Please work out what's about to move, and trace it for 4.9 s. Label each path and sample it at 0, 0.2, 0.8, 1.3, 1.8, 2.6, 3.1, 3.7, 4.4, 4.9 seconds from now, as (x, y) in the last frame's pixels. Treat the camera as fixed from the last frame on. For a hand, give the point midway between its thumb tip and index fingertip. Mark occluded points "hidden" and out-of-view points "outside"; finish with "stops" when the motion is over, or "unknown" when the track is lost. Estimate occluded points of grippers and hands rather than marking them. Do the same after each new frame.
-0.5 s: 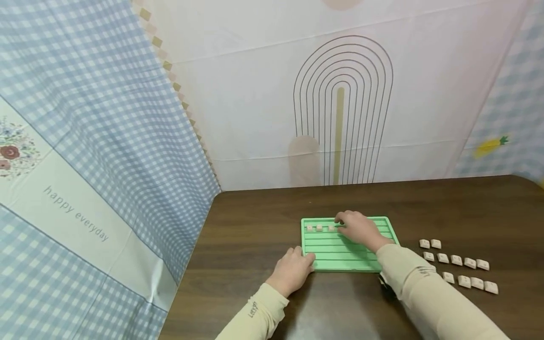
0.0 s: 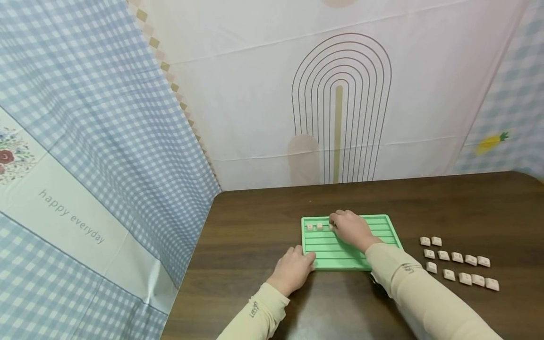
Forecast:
small pale pink keycap: (332, 227) (333, 226) (398, 216) (455, 241) (453, 241) stops
small pale pink keycap: (320, 227) (320, 227) (320, 227) (320, 227) (320, 227) (320, 227) (319, 226) (415, 225) (466, 246) (467, 247)
right hand: (332, 226) (335, 226) (396, 217) (450, 240) unknown

